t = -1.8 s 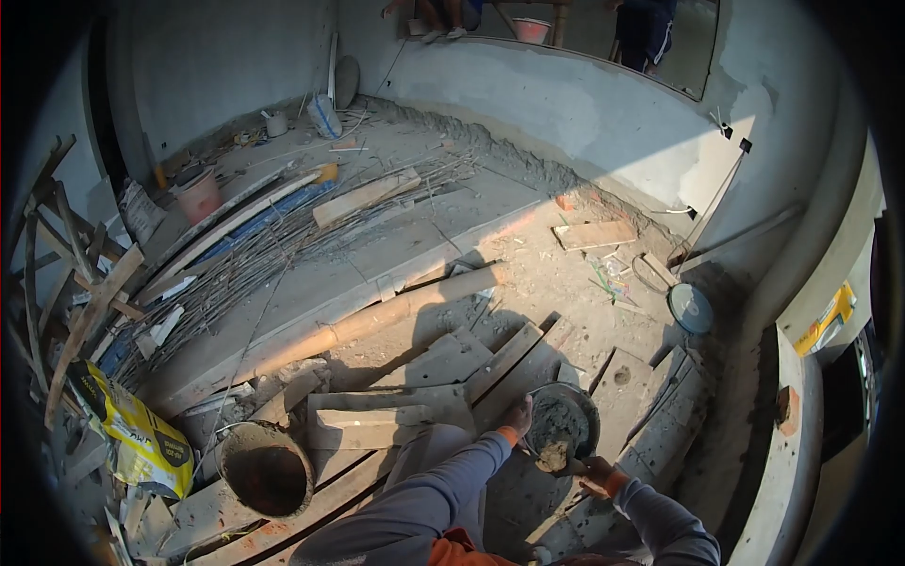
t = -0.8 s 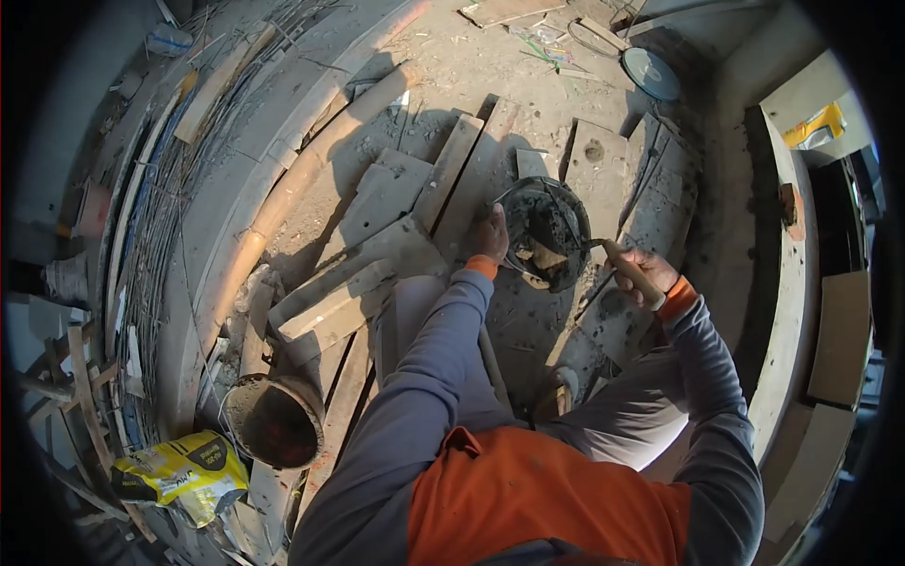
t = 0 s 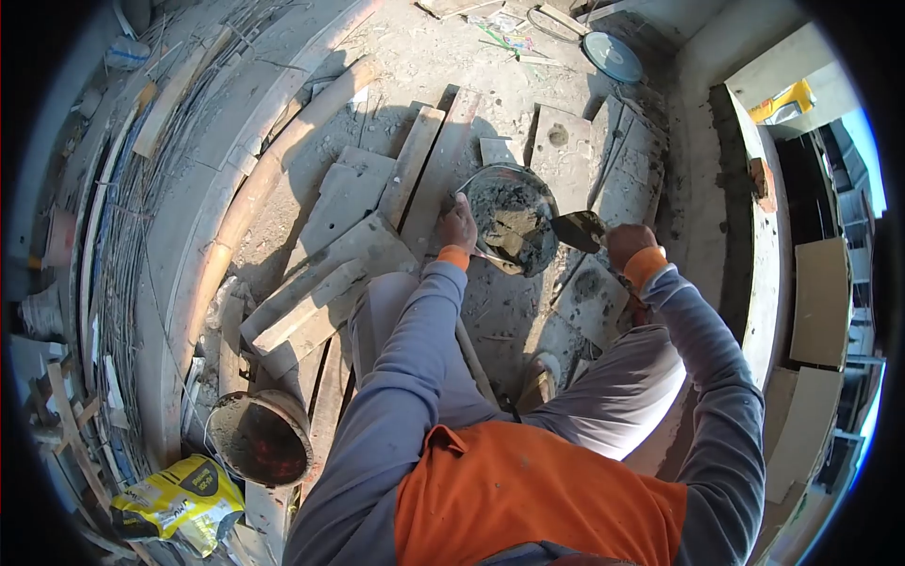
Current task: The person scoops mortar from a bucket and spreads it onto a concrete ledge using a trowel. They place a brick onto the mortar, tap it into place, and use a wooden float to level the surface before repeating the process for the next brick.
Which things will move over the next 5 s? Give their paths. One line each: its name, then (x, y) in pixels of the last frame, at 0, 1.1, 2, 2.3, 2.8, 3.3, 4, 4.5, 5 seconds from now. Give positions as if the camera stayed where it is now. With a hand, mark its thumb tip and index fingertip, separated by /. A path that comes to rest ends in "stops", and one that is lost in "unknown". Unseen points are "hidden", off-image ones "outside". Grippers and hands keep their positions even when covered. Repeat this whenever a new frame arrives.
steel trowel with wooden handle: (585, 232) (524, 258) (515, 251) (516, 223) (541, 229) (534, 241) (536, 205) (541, 256) (547, 184)
left hand: (460, 192)/(469, 209) (467, 193)/(465, 206) (457, 190)/(462, 206) (449, 191)/(451, 205) (457, 190)/(456, 202) (455, 191)/(464, 210) stops
right hand: (612, 248)/(611, 244) (539, 260)/(549, 273) (531, 256)/(542, 267) (540, 238)/(544, 230) (578, 242)/(578, 237) (575, 256)/(570, 248) (560, 222)/(561, 216) (562, 266)/(571, 264) (575, 236)/(585, 223)

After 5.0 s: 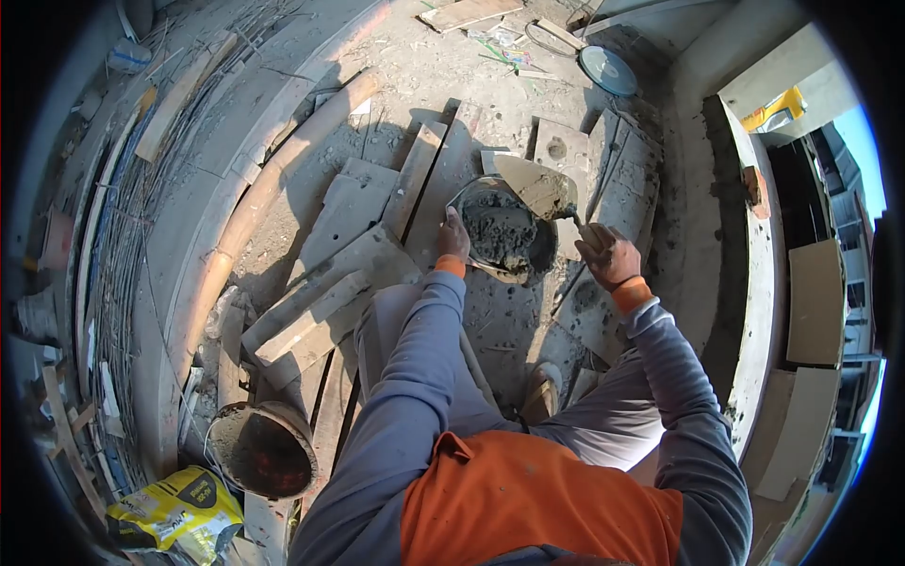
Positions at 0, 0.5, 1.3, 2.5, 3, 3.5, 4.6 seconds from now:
steel trowel with wooden handle: (552, 195) (587, 226) (553, 271) (539, 252) (551, 230) (714, 273) (741, 332)
left hand: (450, 205)/(462, 225) (450, 204)/(462, 221) (456, 206)/(463, 222) (458, 206)/(461, 222) (449, 203)/(436, 231) (343, 223)/(322, 226) (333, 266)/(324, 278)
right hand: (579, 246)/(588, 233) (613, 253)/(615, 246) (585, 274)/(587, 273) (575, 268)/(573, 259) (591, 272)/(596, 258) (724, 333)/(724, 337) (726, 370)/(731, 372)

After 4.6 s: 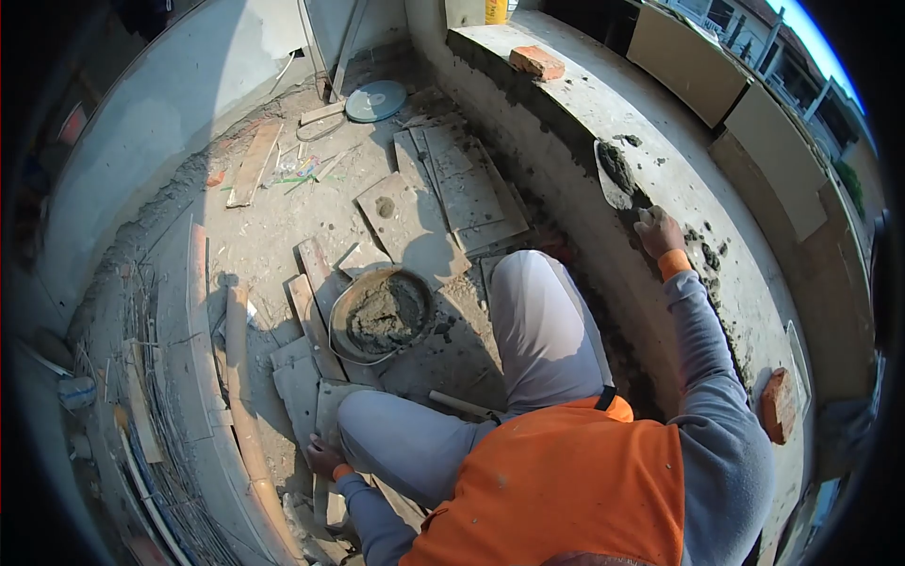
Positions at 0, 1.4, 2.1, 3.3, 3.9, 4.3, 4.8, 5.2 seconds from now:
steel trowel with wooden handle: (619, 181) (585, 150) (511, 144) (555, 136) (556, 110) (536, 131) (568, 124) (579, 136)
right hand: (639, 223)/(647, 217) (606, 181)/(612, 180) (555, 150)/(558, 155) (587, 165)/(591, 151) (570, 143)/(582, 147) (534, 160)/(544, 157) (555, 162)/(567, 157) (569, 174)/(579, 168)

